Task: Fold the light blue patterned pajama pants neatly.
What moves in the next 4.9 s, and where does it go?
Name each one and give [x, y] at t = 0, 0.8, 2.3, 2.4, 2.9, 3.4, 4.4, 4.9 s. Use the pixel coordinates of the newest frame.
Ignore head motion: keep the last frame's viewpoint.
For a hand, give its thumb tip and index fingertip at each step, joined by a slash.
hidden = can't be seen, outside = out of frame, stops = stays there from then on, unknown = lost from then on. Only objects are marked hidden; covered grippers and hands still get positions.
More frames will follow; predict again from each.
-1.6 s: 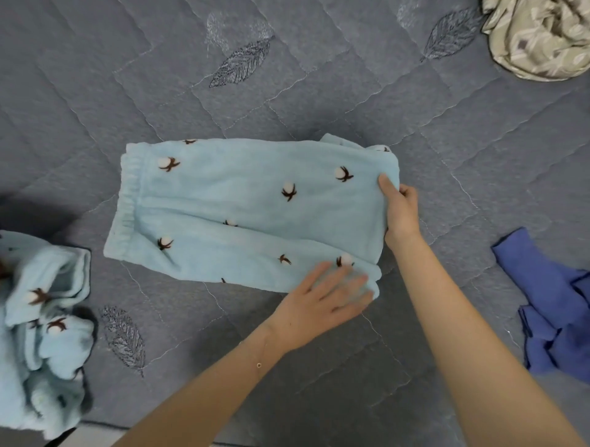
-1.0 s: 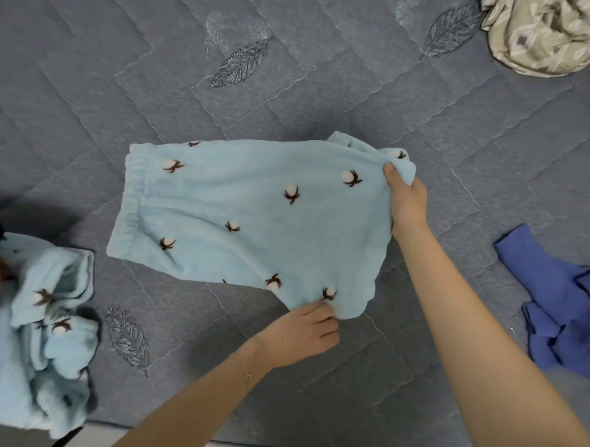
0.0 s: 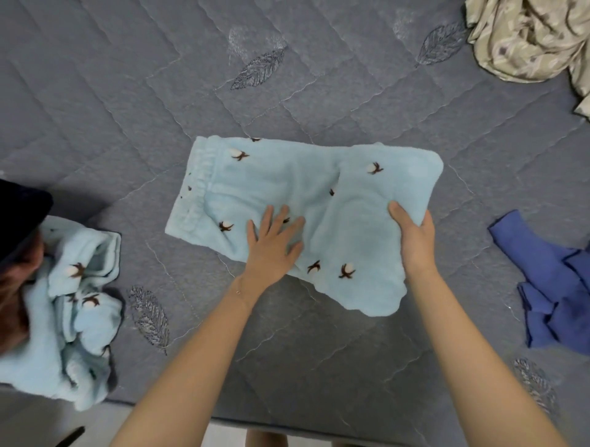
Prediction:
light blue patterned pajama pants: [309, 214] [227, 182] [243, 267] [238, 268] [223, 289] outside hidden hidden
left hand: [301, 240]/[304, 216] [200, 177]/[194, 167] [211, 233]/[181, 203] [195, 244]/[146, 216] [179, 286]/[196, 279] outside unknown
right hand: [389, 206]/[395, 196] [243, 183]/[244, 159] [288, 254]/[340, 226] [270, 245]/[324, 212] [247, 274]/[256, 260] outside unknown

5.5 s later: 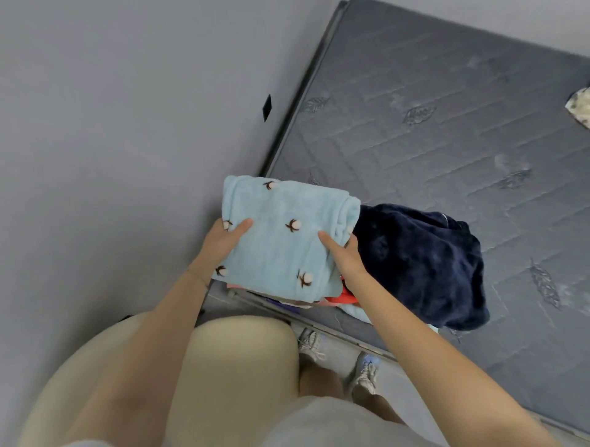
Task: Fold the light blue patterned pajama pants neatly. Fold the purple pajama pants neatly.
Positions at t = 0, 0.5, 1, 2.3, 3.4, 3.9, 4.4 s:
light blue patterned pajama pants: [284, 240] [286, 241] [289, 226] [287, 256] [276, 233] [276, 233] hidden
left hand: [254, 218]/[248, 219] [259, 223]/[237, 220] [276, 216]/[247, 187] [268, 260]/[238, 236] [375, 242]/[368, 206] outside outside
right hand: [319, 232]/[331, 226] [325, 242]/[343, 236] [324, 241]/[346, 228] [333, 260]/[345, 260] [408, 254]/[435, 227] outside outside

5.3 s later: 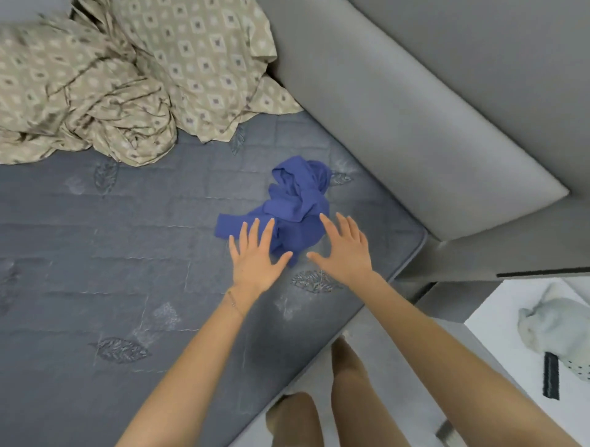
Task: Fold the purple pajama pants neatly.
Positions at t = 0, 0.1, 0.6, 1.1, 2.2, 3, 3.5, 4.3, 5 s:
purple pajama pants: [291, 208] [291, 208] [286, 214] [282, 221] [66, 395] [127, 368] [164, 354] [96, 404] outside
left hand: [288, 250]/[269, 218] [294, 238]/[274, 211] [285, 229]/[258, 217] [264, 231]/[263, 236] outside [31, 445]/outside [104, 412]/[102, 396] outside outside
right hand: [309, 250]/[325, 212] [314, 237]/[327, 200] [301, 221]/[307, 187] [284, 217]/[295, 217] outside [73, 422]/[93, 419] [120, 390]/[124, 360] outside outside

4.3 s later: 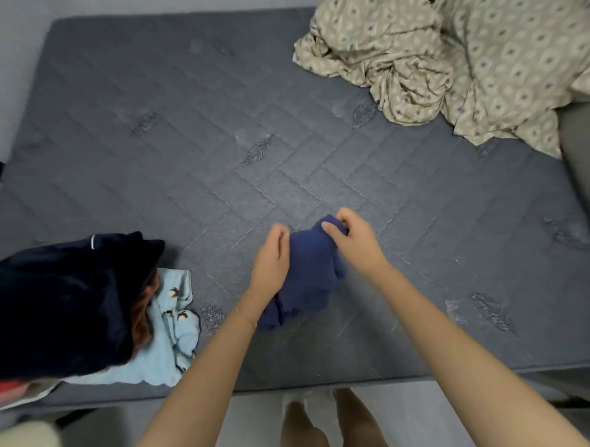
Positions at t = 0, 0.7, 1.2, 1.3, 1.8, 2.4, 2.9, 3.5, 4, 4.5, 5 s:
purple pajama pants: [309, 269] [317, 211] [331, 216] [334, 225] [326, 246] [306, 296] [302, 299] [300, 301] [300, 295] [298, 234] [315, 171]
left hand: [285, 236]/[287, 246] [243, 128]/[257, 132] [223, 114]/[221, 143] [226, 119]/[225, 144] [265, 210]/[253, 226] [277, 284]/[263, 268] [267, 246]/[266, 244] [277, 252]/[275, 253] [264, 234]/[267, 233] [222, 160]/[225, 162] [201, 95]/[201, 103]
right hand: [325, 224]/[343, 232] [363, 176]/[402, 196] [405, 123]/[454, 135] [406, 127]/[437, 139] [373, 222]/[399, 227] [333, 278]/[339, 267] [305, 262]/[307, 267] [301, 273]/[307, 268] [309, 268]/[328, 267] [350, 196]/[354, 206] [397, 75]/[405, 83]

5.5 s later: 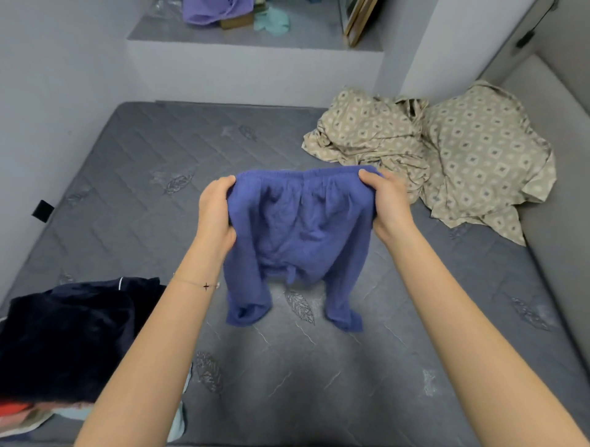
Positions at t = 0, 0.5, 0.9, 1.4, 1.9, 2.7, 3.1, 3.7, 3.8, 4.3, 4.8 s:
purple pajama pants: [299, 235] [294, 269] [293, 288] [295, 280] [304, 290] [340, 332] [347, 337] [347, 337] [347, 337] [347, 331] [351, 334]
left hand: [238, 181]/[232, 188] [307, 226]/[295, 210] [309, 260]/[311, 250] [284, 259]/[289, 241] [299, 235]/[312, 248] [374, 320]/[371, 309] [341, 326]/[335, 310] [268, 334]/[257, 317] [256, 334]/[241, 319] [275, 307]/[277, 304] [300, 323]/[288, 320]
right hand: [356, 175]/[360, 177] [313, 211]/[306, 213] [304, 214]/[298, 232] [300, 231]/[290, 235] [347, 250]/[332, 246] [429, 327]/[432, 315] [377, 330]/[384, 311] [314, 338]/[320, 317] [301, 341]/[307, 319] [287, 313]/[288, 318] [331, 277]/[334, 288]

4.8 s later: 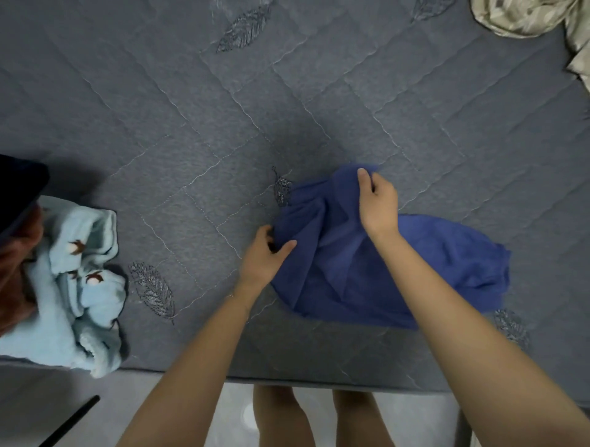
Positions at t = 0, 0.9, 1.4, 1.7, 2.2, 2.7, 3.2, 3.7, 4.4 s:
purple pajama pants: [373, 263] [372, 262] [335, 265] [338, 261] [322, 269] [338, 261] [338, 261] [350, 259] [346, 266]
left hand: [295, 242]/[276, 231] [233, 266]/[225, 270] [152, 230]/[155, 225] [173, 247]/[162, 242] [156, 266]/[145, 271] [223, 268]/[206, 237] [322, 217]/[307, 184] [356, 213]/[355, 191] [267, 212]/[275, 217]
right hand: [363, 171]/[368, 195] [256, 246]/[266, 231] [240, 266]/[255, 227] [238, 273]/[252, 242] [229, 295]/[238, 264] [271, 263]/[289, 231] [358, 207]/[382, 185] [385, 189]/[388, 188] [272, 228]/[273, 226]

